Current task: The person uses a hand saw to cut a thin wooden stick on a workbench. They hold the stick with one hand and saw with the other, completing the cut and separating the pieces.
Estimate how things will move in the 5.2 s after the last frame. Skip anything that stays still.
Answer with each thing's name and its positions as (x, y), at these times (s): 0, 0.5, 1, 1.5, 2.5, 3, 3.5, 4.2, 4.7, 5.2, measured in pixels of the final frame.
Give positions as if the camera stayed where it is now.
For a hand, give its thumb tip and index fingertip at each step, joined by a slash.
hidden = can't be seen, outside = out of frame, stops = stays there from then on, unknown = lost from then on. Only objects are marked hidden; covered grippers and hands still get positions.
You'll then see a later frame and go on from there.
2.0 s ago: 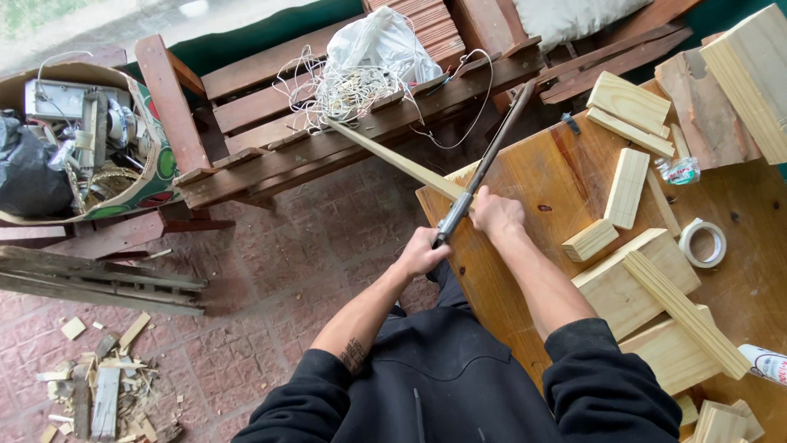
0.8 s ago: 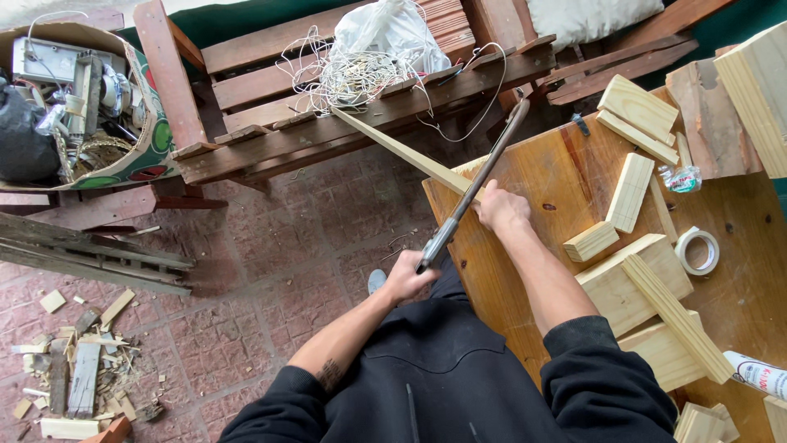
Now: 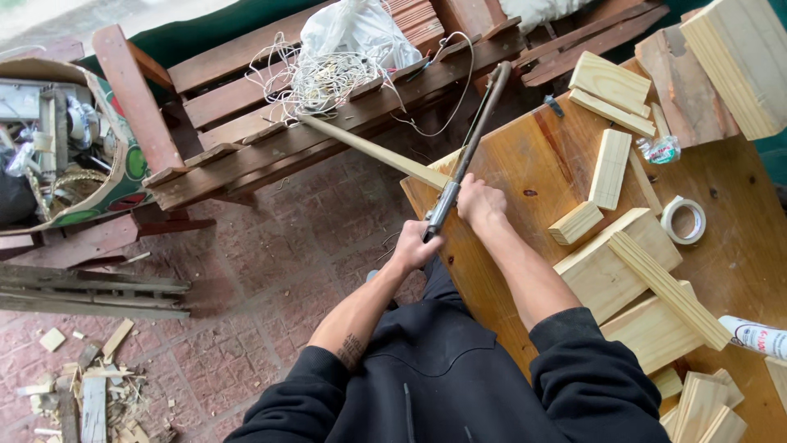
metal hacksaw: (471, 146) (435, 202) (445, 192) (461, 156) (449, 147) (431, 191) (448, 142) (425, 209) (444, 152) (454, 156)
thin tapered wooden stick: (386, 156) (385, 155) (385, 159) (380, 159) (362, 165) (361, 170) (363, 169) (361, 163) (358, 159) (373, 185)
left hand: (442, 239)/(428, 245) (408, 301)/(394, 307) (422, 292)/(405, 300) (437, 246)/(423, 253) (431, 239)/(418, 247) (420, 287)/(404, 297) (436, 231)/(425, 240) (399, 308)/(387, 312) (427, 239)/(407, 249) (454, 251)/(440, 256)
right hand: (462, 196)/(471, 187) (464, 193)/(474, 180) (459, 197)/(470, 184) (455, 193)/(470, 187) (446, 195)/(452, 188) (446, 197)/(452, 187) (451, 193)/(457, 188) (441, 198)/(453, 187) (443, 198)/(452, 188) (466, 203)/(476, 182)

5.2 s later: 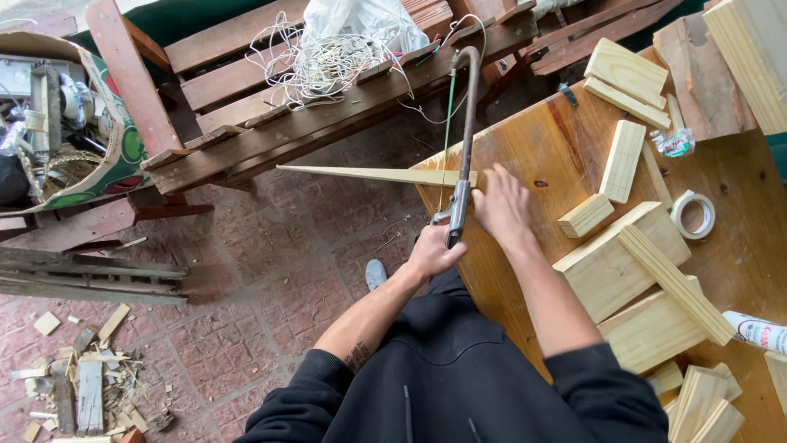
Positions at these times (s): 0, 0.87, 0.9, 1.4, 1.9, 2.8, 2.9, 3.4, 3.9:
metal hacksaw: (466, 145) (484, 147) (484, 148) (470, 151) (472, 209) (457, 246) (455, 243) (470, 174) (457, 256)
thin tapered wooden stick: (381, 174) (396, 189) (396, 190) (394, 193) (394, 188) (389, 181) stops
left hand: (463, 243)/(449, 248) (446, 203)/(441, 173) (447, 202)/(442, 172) (451, 197)/(442, 180) (453, 193)/(443, 176) (446, 199)/(440, 183) (445, 195)/(437, 185) (439, 201)/(437, 183) (442, 198)/(440, 179)
right hand: (476, 194)/(486, 173) (472, 225)/(478, 237) (471, 225)/(476, 238) (458, 232)/(461, 263) (454, 302)/(458, 329) (429, 338)/(435, 365) (425, 336)/(432, 360) (431, 269)/(434, 291) (420, 353)/(427, 375)

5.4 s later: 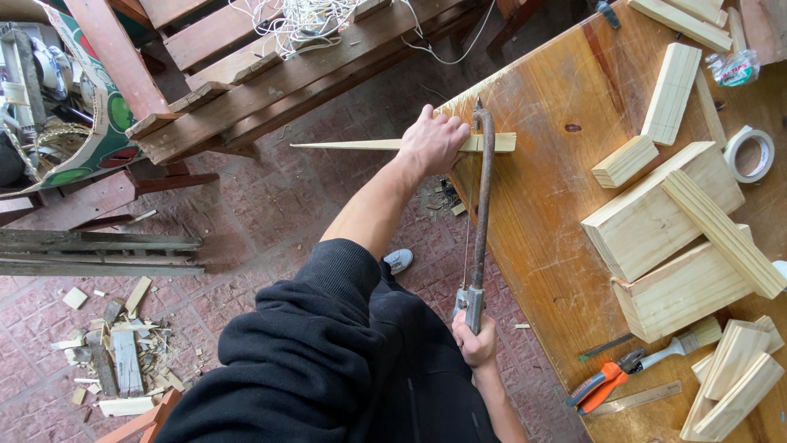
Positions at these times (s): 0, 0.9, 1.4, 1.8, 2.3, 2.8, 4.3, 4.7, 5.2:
metal hacksaw: (482, 218) (498, 144) (501, 165) (503, 167) (503, 169) (502, 173) (496, 137) stops
thin tapered wooden stick: (402, 144) (404, 154) (404, 175) (404, 180) (405, 176) (403, 170) (400, 140) (404, 139) (400, 126)
left hand: (466, 152)/(457, 138) (463, 157)/(459, 148) (455, 176)/(460, 164) (444, 185)/(451, 168) (448, 185)/(451, 171) (444, 187)/(447, 175) (459, 139)/(459, 139) (461, 140)/(460, 138) (471, 146)/(462, 121)
right hand: (456, 326)/(464, 345) (458, 257)/(462, 280) (455, 278)/(459, 298) (460, 275)/(465, 297) (460, 278)/(464, 301) (448, 291)/(455, 287) (448, 249)/(459, 262) (448, 252)/(458, 263) (448, 245)/(458, 256)

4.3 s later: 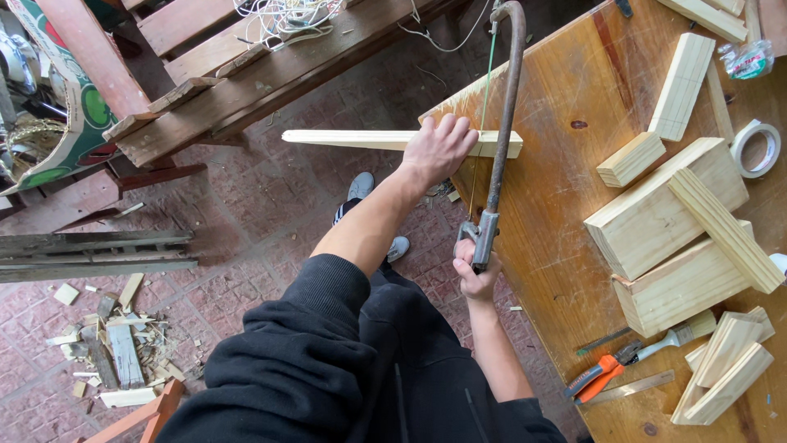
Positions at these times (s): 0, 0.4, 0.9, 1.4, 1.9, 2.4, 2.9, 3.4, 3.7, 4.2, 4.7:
metal hacksaw: (503, 138) (506, 138) (502, 132) (499, 130) (493, 172) (492, 179) (493, 184) (499, 141) (508, 130) (475, 229) (483, 229)
thin tapered wooden stick: (401, 140) (404, 138) (401, 123) (401, 126) (401, 124) (402, 127) (404, 133) (402, 138) (402, 134) (397, 144) (392, 137)
left hand: (463, 139)/(464, 139) (465, 139)/(464, 137) (475, 145)/(466, 118) (467, 148)/(469, 117) (473, 145)/(460, 121) (474, 143)/(460, 121) (474, 141)/(469, 120) (467, 148)/(464, 133) (468, 146)/(466, 128) (466, 161)/(463, 137) (463, 155)/(453, 131)
right hand: (453, 254)/(463, 267) (452, 257)/(462, 267) (452, 249)/(462, 260) (449, 247)/(461, 261) (448, 288)/(458, 300) (449, 297)/(460, 307) (454, 304)/(467, 314) (454, 256)/(464, 268) (455, 249)/(461, 261) (436, 335)/(447, 346) (447, 341)/(461, 358)

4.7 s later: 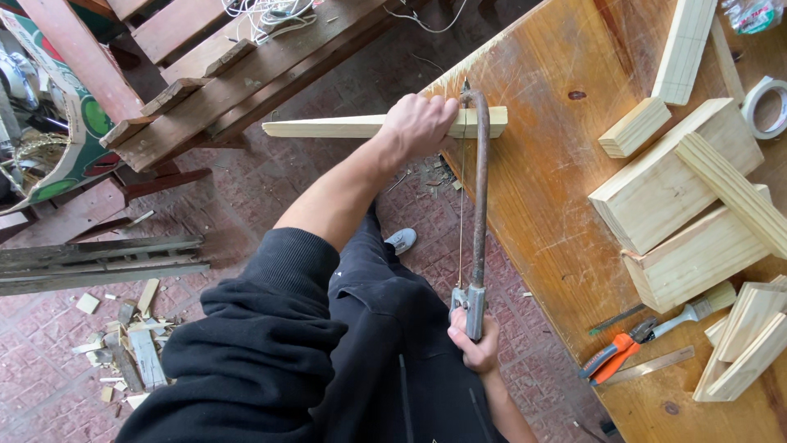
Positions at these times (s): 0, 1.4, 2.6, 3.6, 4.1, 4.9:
metal hacksaw: (480, 212) (478, 178) (482, 189) (482, 136) (481, 132) (483, 216)
thin tapered wooden stick: (382, 126) (386, 123) (386, 123) (388, 140) (390, 141) (395, 144)
left hand: (457, 138)/(444, 114) (458, 139)/(442, 115) (458, 141)/(441, 112) (451, 133)/(449, 128) (454, 145)/(449, 129) (455, 133)/(457, 123)
right hand: (449, 327)/(465, 343) (443, 298)/(459, 309) (451, 310)/(467, 319) (450, 266)/(464, 276) (450, 260)/(463, 269) (470, 319)/(464, 321)

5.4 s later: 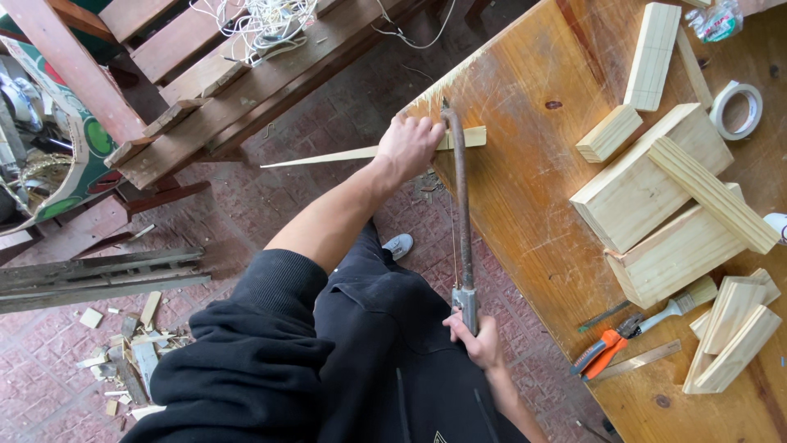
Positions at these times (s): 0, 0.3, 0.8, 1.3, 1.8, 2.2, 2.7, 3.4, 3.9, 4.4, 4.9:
metal hacksaw: (464, 218) (454, 210) (446, 157) (448, 130) (447, 145) (446, 121) (449, 155) (448, 153) (448, 151) (444, 109) (445, 135)
thin tapered wooden stick: (374, 151) (365, 155) (359, 148) (358, 144) stops
left hand: (430, 146)/(437, 129) (407, 151)/(401, 137) (401, 145)/(400, 135) (419, 140)/(412, 129) (421, 129)/(420, 129) stops
right hand: (454, 320)/(446, 332) (452, 314)/(461, 333) (431, 254)/(440, 280) (426, 234)/(433, 261) (430, 254)/(436, 281) (426, 225)/(433, 254) (432, 260)/(440, 287) (430, 256)/(437, 282) (427, 257)/(434, 284) (429, 217)/(438, 245) (428, 240)/(436, 267)

